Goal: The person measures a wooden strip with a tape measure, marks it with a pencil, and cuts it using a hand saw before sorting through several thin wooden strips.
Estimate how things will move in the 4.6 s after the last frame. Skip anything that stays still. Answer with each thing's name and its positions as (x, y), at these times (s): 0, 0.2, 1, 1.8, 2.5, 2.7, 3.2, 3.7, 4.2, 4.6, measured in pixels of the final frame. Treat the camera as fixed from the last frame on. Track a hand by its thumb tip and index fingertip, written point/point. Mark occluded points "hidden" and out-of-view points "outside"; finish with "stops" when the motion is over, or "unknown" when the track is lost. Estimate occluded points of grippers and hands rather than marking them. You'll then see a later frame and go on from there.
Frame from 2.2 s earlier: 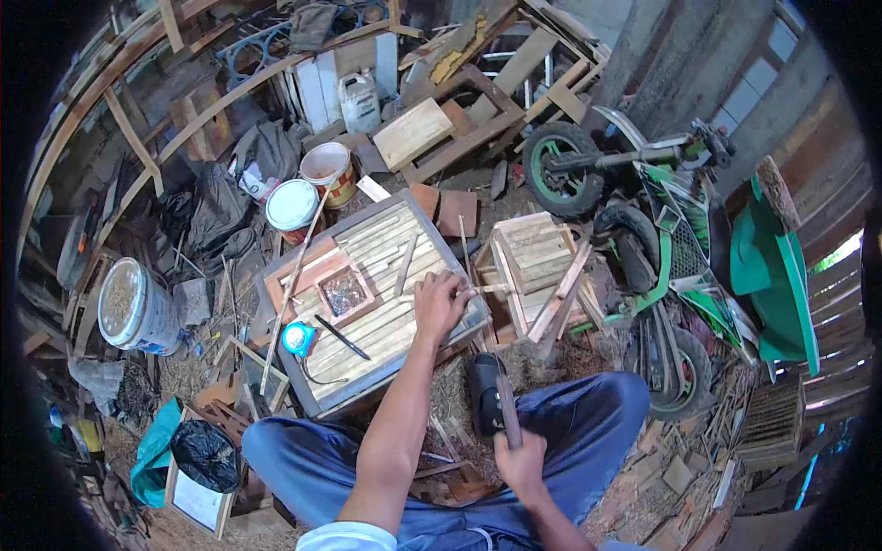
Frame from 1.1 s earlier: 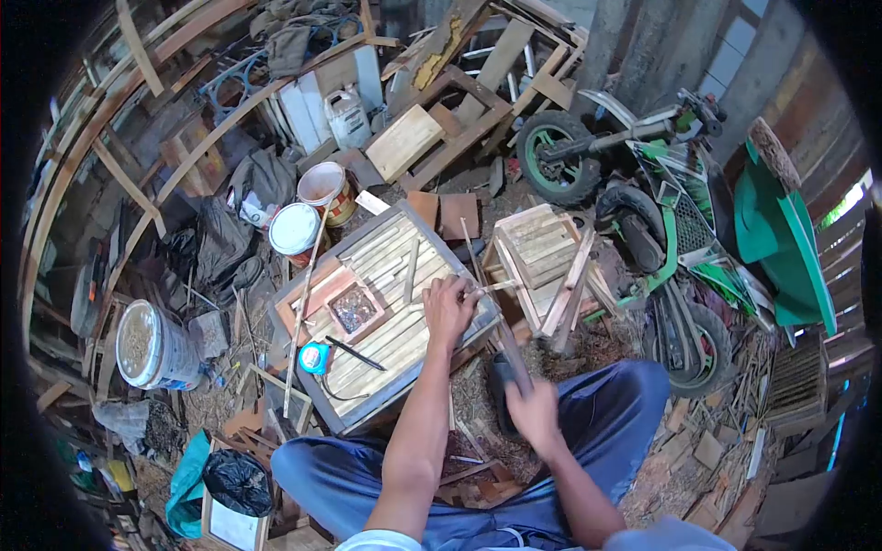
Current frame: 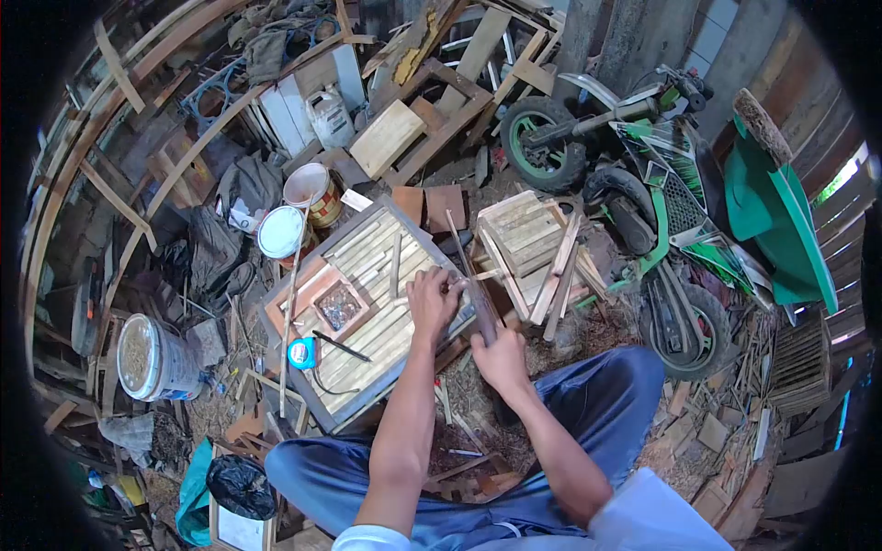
hand saw with wooden handle: (474, 285) (506, 357) (483, 307) (469, 273) (505, 348) (488, 331) (502, 337) (496, 327) (489, 298) (478, 290)
right hand: (476, 336)/(486, 345) (521, 421)/(527, 430) (485, 356)/(496, 364) (480, 327)/(492, 339) (518, 404)/(522, 409) (496, 383)/(506, 392) (511, 389)/(524, 394) (504, 374)/(510, 391) (514, 324)/(526, 347) (493, 322)/(497, 336)

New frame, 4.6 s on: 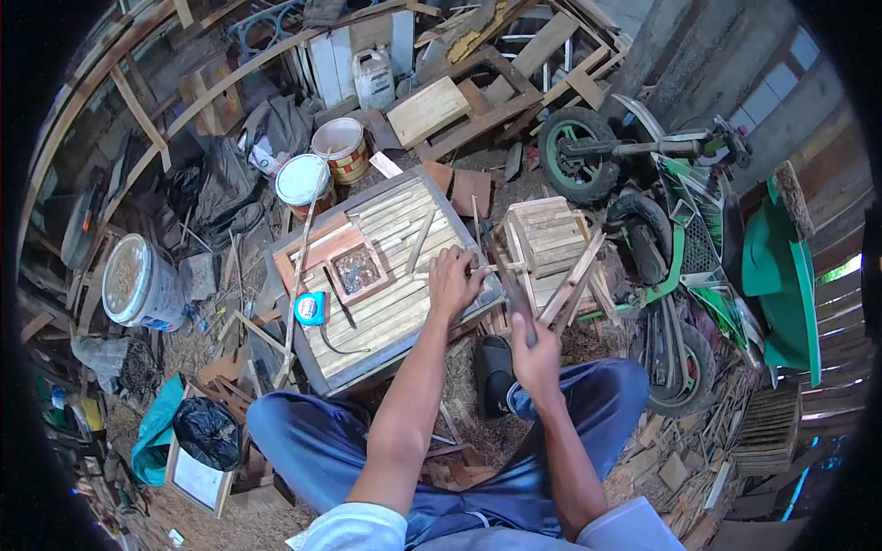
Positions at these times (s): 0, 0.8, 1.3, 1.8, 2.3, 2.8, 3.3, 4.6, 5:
hand saw with wooden handle: (509, 282) (518, 321) (521, 330) (521, 323) (522, 328) (522, 334) (531, 332) (515, 294) (516, 253)
left hand: (488, 271)/(473, 267) (488, 272)/(473, 267) (489, 271)/(472, 266) (489, 274)/(474, 267) (489, 267)/(472, 263) (489, 273)/(471, 266) (481, 235)/(474, 228) (471, 233)/(447, 214) (474, 228)/(439, 207)
right hand: (517, 317)/(515, 331) (535, 381)/(530, 394) (534, 388)/(529, 402) (530, 369)/(527, 386) (525, 386)/(524, 408) (532, 400)/(528, 415) (543, 391)/(543, 407) (526, 333)/(533, 351) (535, 296)/(547, 317)

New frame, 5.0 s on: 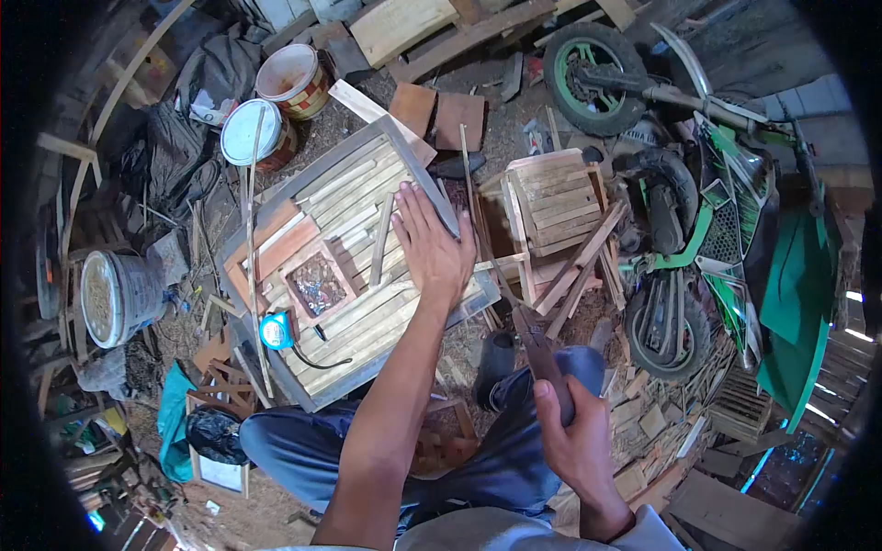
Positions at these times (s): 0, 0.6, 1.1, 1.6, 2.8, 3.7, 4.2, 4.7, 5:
hand saw with wooden handle: (518, 306) (526, 313) (512, 312) (519, 310) (519, 322) (544, 330) (538, 334) (534, 344) (522, 326)
right hand: (535, 388)/(546, 404) (540, 379)/(542, 386) (515, 398)/(527, 401) (531, 416)/(543, 413) (542, 415)/(547, 414) (572, 421)/(572, 433) (570, 420)/(572, 427) (561, 421)/(572, 441) (546, 421)/(566, 435)

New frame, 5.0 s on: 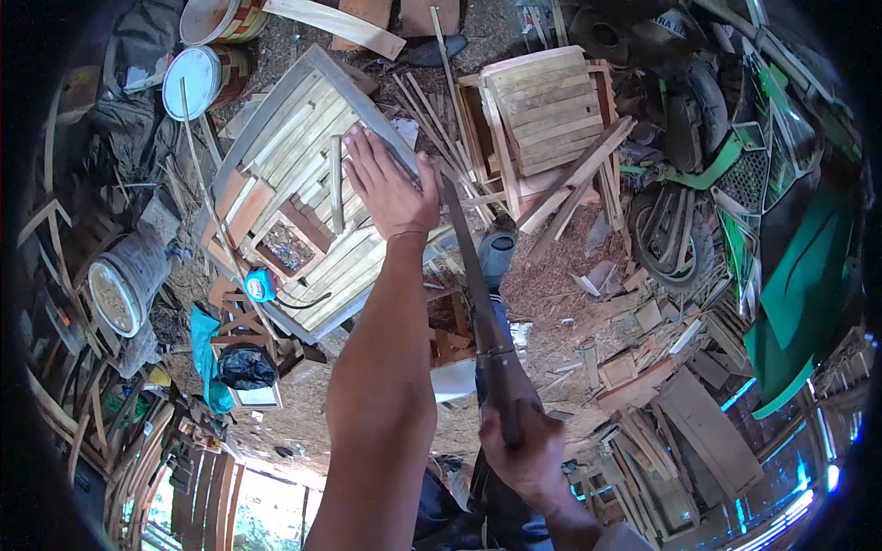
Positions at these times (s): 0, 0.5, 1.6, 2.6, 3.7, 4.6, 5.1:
hand saw with wooden handle: (481, 303) (502, 302) (470, 253) (472, 261) (493, 305) (491, 307) (473, 239)
right hand: (489, 412)/(507, 423) (522, 402)/(543, 412) (482, 329)/(489, 343) (477, 337)/(479, 350) (499, 411)/(504, 414) (482, 414)/(506, 368) (464, 315)/(474, 314)

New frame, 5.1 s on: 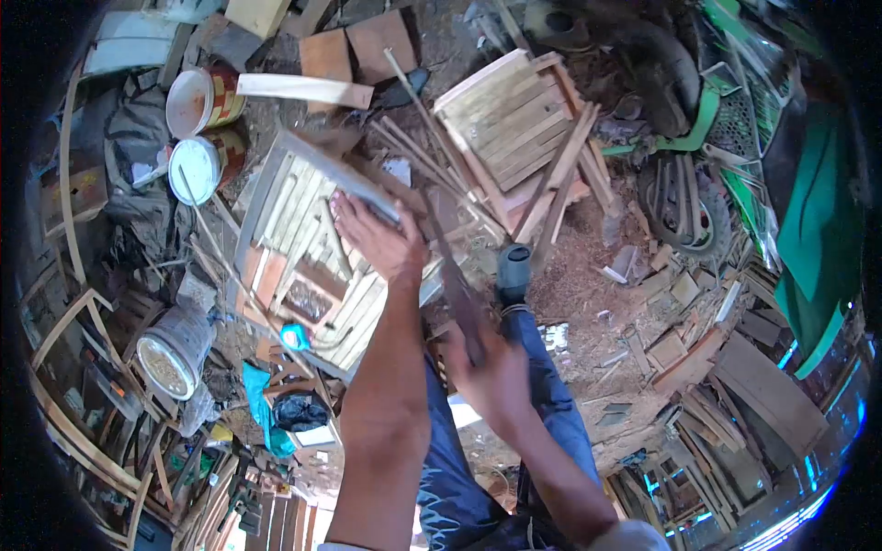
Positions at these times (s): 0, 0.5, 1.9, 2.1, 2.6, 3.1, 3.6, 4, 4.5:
hand saw with wooden handle: (449, 269) (433, 240) (444, 257) (440, 258) (441, 259) (462, 310) (430, 243) (433, 247) (472, 329)
right hand: (451, 338)/(465, 335) (432, 293)/(446, 304) (447, 319)/(460, 322) (446, 319)/(459, 326) (456, 316)/(464, 309) (486, 394)/(495, 369) (447, 318)/(460, 288) (439, 315)/(455, 288) (484, 389)/(494, 348)

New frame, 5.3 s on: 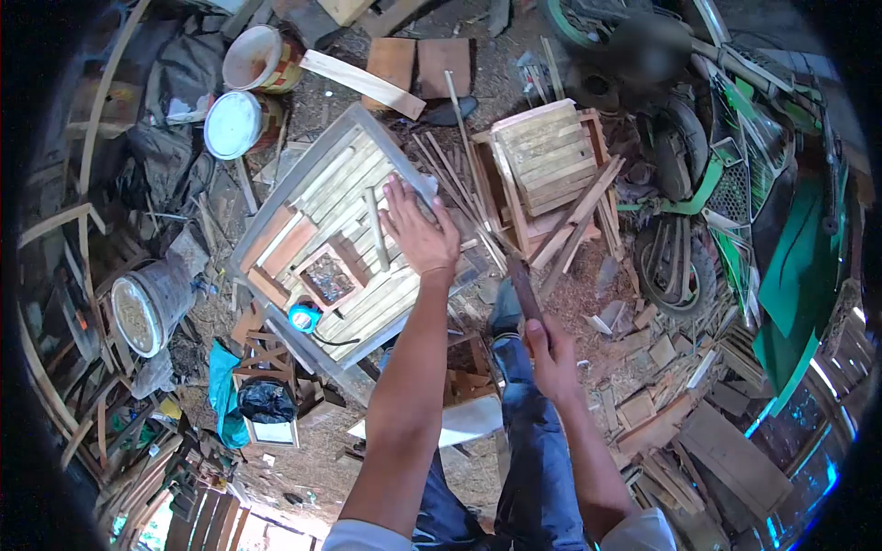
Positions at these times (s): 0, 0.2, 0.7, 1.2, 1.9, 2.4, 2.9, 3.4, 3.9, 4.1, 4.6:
hand saw with wooden handle: (514, 262) (493, 242) (404, 231) (395, 246) stops
short thin wooden strip: (459, 248) (446, 256) (366, 295) (412, 302) (599, 278) (593, 257) stops
bunch of thin wooden strips: (455, 190) (455, 190) (455, 190) (455, 190) (455, 190) (455, 190) (455, 190) (461, 199) (464, 200) (472, 201) (458, 194)
left hand: (434, 200)/(407, 184) (440, 234)/(435, 211) (373, 307)/(364, 296) (417, 303)/(409, 292) (598, 274)/(599, 255) (573, 297)/(576, 294) (507, 291)/(508, 288) (480, 256)/(474, 246) (490, 252)/(484, 251) (495, 249)/(483, 248) (492, 249)/(482, 244)
right hand: (531, 320)/(530, 343) (509, 329)/(517, 329) (425, 315)/(438, 306) (448, 328)/(447, 308) (597, 291)/(600, 279) (608, 271)/(611, 266) (533, 309)/(532, 309) (493, 264)/(500, 244) (496, 267)/(495, 259) (504, 255)/(501, 247) (485, 252)/(483, 246)

